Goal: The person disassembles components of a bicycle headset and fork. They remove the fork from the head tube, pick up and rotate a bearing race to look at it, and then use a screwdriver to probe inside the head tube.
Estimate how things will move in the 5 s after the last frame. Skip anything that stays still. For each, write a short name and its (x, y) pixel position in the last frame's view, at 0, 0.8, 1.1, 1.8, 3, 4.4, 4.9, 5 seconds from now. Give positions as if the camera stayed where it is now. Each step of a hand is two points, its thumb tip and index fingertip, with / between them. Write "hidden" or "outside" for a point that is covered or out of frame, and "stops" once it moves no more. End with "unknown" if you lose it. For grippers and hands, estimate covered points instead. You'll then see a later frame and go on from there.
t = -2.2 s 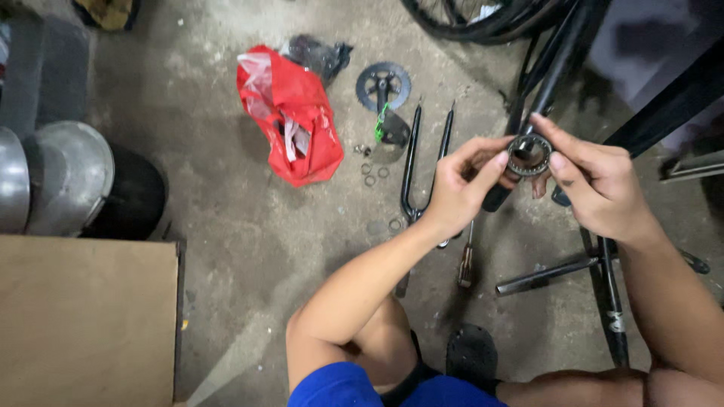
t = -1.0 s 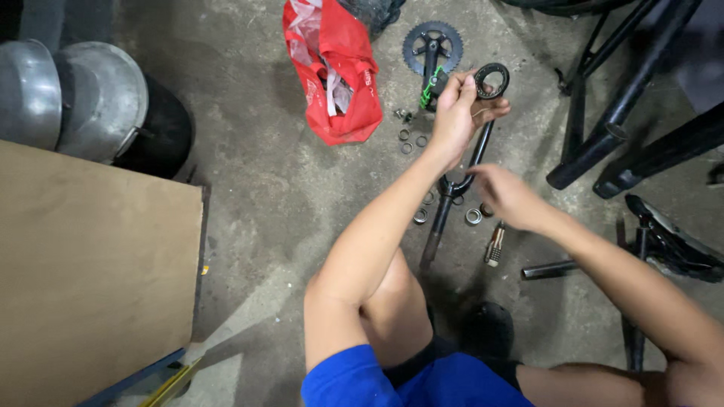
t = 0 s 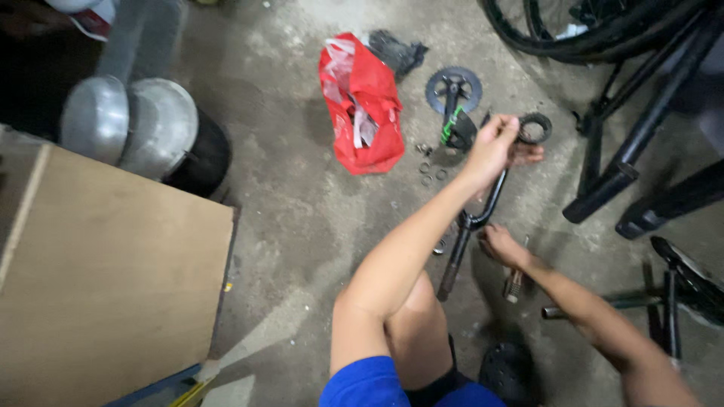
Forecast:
black headset bearing cup: (534, 129) (585, 153) (614, 180) (631, 185) (629, 186) (634, 186) stops
thin metal headset ring: hidden (664, 208) (711, 201) (656, 180) (640, 183) (645, 185) stops
left hand: (512, 122)/(521, 125) (565, 142)/(573, 147) (593, 162)/(601, 169) (614, 176)/(621, 172) (618, 184)/(621, 173) (617, 177)/(627, 171) (621, 178)/(633, 170) (622, 179)/(634, 171)
right hand: (477, 241)/(476, 233) (678, 227)/(672, 198) outside/(706, 205) (634, 201)/(655, 163) (649, 195)/(652, 163) (662, 184)/(642, 169) (674, 184)/(655, 167) (666, 188)/(660, 167)

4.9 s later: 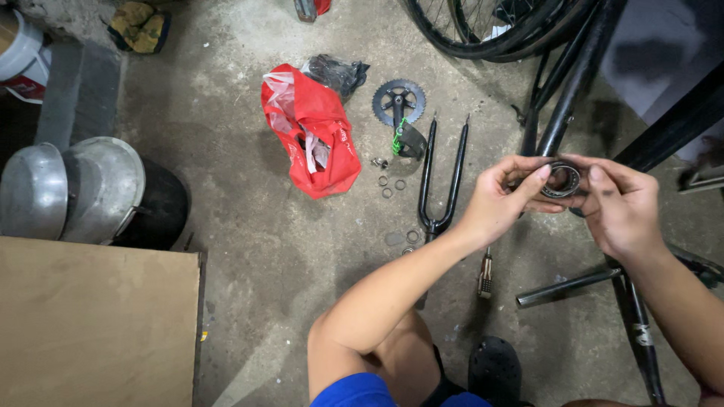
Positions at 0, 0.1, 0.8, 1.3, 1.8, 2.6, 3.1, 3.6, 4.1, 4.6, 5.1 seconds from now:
black headset bearing cup: (559, 180) (559, 179) (555, 179) (551, 180) (543, 165) (538, 164) (539, 168) (541, 171) (550, 173) (545, 175) (531, 154)
thin metal headset ring: (560, 179) (560, 178) (555, 178) (552, 179) (543, 163) (540, 163) (540, 167) (543, 168) (547, 170) (551, 172) (541, 156)
left hand: (542, 173)/(552, 163) (543, 174)/(553, 164) (543, 178)/(550, 163) (542, 180)/(547, 165) (531, 159)/(534, 148) (526, 160)/(529, 149) (527, 165)/(530, 156) (530, 171)/(532, 158) (540, 187)/(545, 155) (543, 189)/(544, 156) (524, 172)/(523, 144)
right hand: (586, 172)/(569, 158) (581, 176)/(574, 157) (570, 180)/(569, 163) (565, 180)/(563, 163) (553, 161)/(546, 150) (544, 174)/(541, 147) (539, 177)/(541, 151) (541, 180)/(545, 156) (554, 184)/(563, 157) (562, 172)/(571, 165) (553, 145)/(561, 143)

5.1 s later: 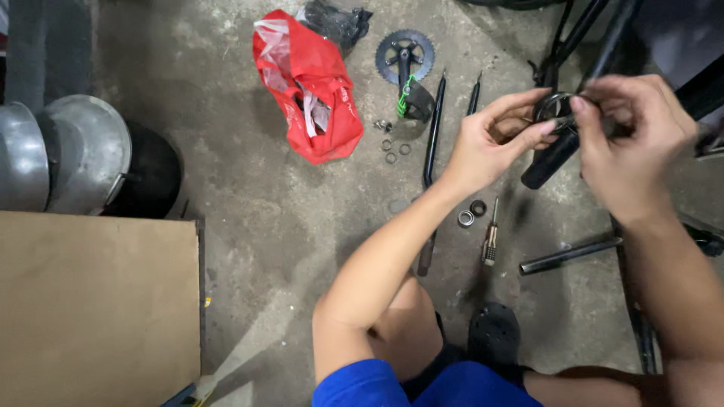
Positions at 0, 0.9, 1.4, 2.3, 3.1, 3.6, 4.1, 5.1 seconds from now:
black headset bearing cup: (553, 112) (485, 75) (473, 84) (496, 98) (506, 106) (523, 112) (545, 120) (571, 167)
thin metal headset ring: (566, 114) (490, 122) (472, 147) (470, 169) (514, 126) (536, 117) (599, 104) (612, 148)
left hand: (542, 132)/(542, 99) (479, 88)/(474, 63) (466, 91)/(465, 71) (487, 100)/(489, 84) (496, 111)/(501, 95) (507, 119)/(515, 96) (518, 122)/(537, 101) (554, 150)/(577, 137)
right hand: (582, 101)/(592, 98) (499, 116)/(502, 104) (477, 140)/(474, 131) (471, 166)/(464, 156) (523, 118)/(524, 110) (543, 107)/(548, 104) (618, 97)/(603, 85) (584, 169)/(584, 148)

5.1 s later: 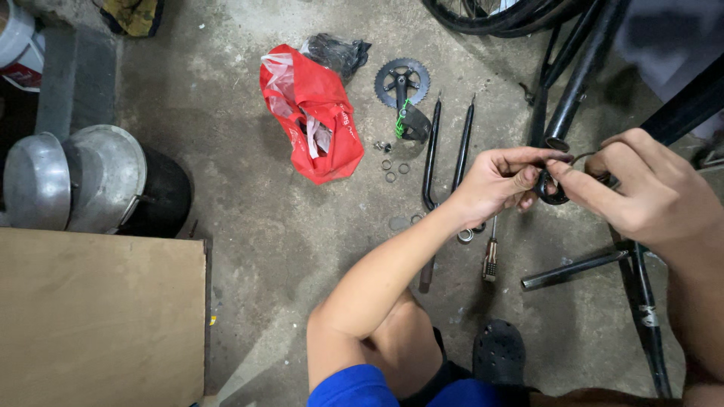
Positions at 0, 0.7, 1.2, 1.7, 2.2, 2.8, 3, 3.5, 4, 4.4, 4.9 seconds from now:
black headset bearing cup: (553, 185) (554, 180) (556, 181) (569, 185) (569, 185) (573, 186) (570, 178) (567, 168) (582, 177) (582, 183) (578, 191)
left hand: (537, 170)/(559, 158) (534, 163)/(555, 155) (533, 164)/(555, 155) (544, 169)/(550, 163) (554, 180)/(560, 161) (558, 184)/(568, 166) (552, 171)/(566, 162) (546, 163)/(561, 156) (552, 173)/(569, 159) (554, 179)/(572, 164) (553, 182)/(577, 173)
right hand: (563, 187)/(561, 167) (570, 181)/(560, 160) (585, 178)/(577, 158) (593, 186)/(575, 178) (587, 181)/(576, 178) (588, 178)/(582, 181) (590, 167)/(573, 178) (630, 166)/(632, 140) (605, 181)/(586, 182) (604, 185)/(592, 186) (594, 195)/(598, 198)

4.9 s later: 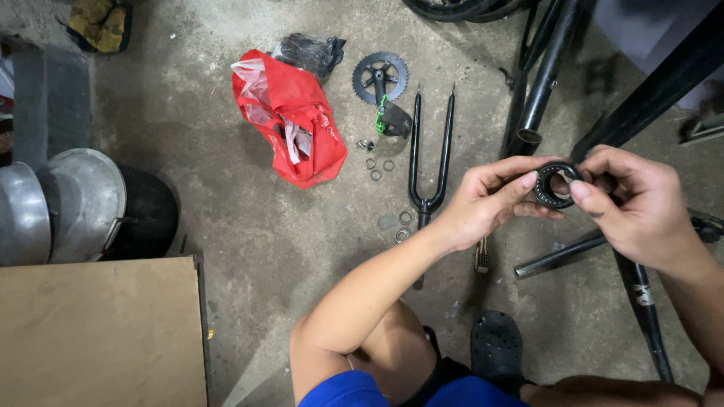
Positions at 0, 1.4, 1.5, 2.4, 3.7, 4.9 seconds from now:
black headset bearing cup: (557, 185) (602, 183) (604, 184) (604, 186) (564, 160) (555, 153)
thin metal headset ring: hidden (624, 189) (619, 188) (605, 187) (564, 157) (555, 152)
left hand: (530, 178)/(554, 166) (583, 195)/(600, 164) (583, 197)/(601, 167) (582, 194)/(600, 170) (547, 159)/(567, 143) (533, 159)/(559, 132)
right hand: (572, 189)/(577, 191) (637, 169)/(636, 157) (637, 171)/(634, 159) (609, 175)/(616, 161) (568, 176)/(564, 139) (613, 163)/(609, 166)

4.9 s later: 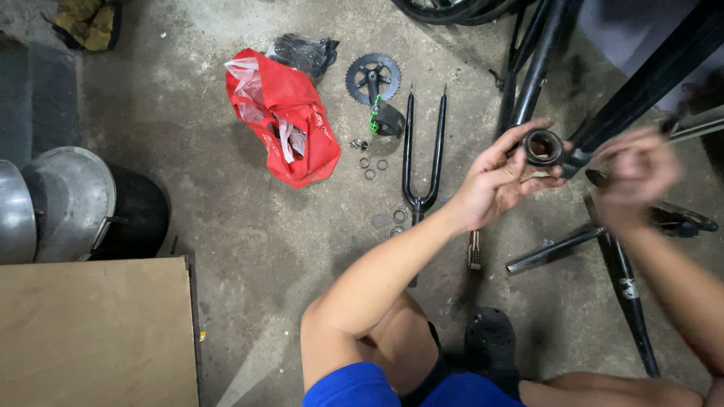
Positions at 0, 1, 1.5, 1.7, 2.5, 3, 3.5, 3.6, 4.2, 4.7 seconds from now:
black headset bearing cup: (542, 147) (518, 154) (559, 159) (567, 162) (575, 155) (574, 160) (577, 162) (576, 161) (572, 167) (568, 164)
thin metal headset ring: (542, 146) (519, 154) (559, 159) hidden hidden hidden hidden hidden hidden hidden
screwdriver with stars-and-stripes handle: (475, 246) (630, 150) (651, 139) (655, 137) (662, 135) (662, 141) (670, 144) (677, 143) (687, 150) (679, 147)
left hand: (522, 153)/(545, 127) (513, 135)/(535, 132) (550, 138)/(571, 137) (559, 144)/(575, 143) (556, 142)/(567, 143) (552, 143)/(569, 147) (565, 153)/(573, 147) (566, 159)/(572, 147) (566, 165)/(572, 153) (558, 158)/(563, 153)
right hand: (596, 157)/(592, 161) (618, 156)/(624, 136) outside/(714, 143) outside/(686, 144) outside/(690, 148) (721, 97)/(684, 157) outside/(695, 159) outside/(708, 156) outside/(706, 163) outside/(696, 157)

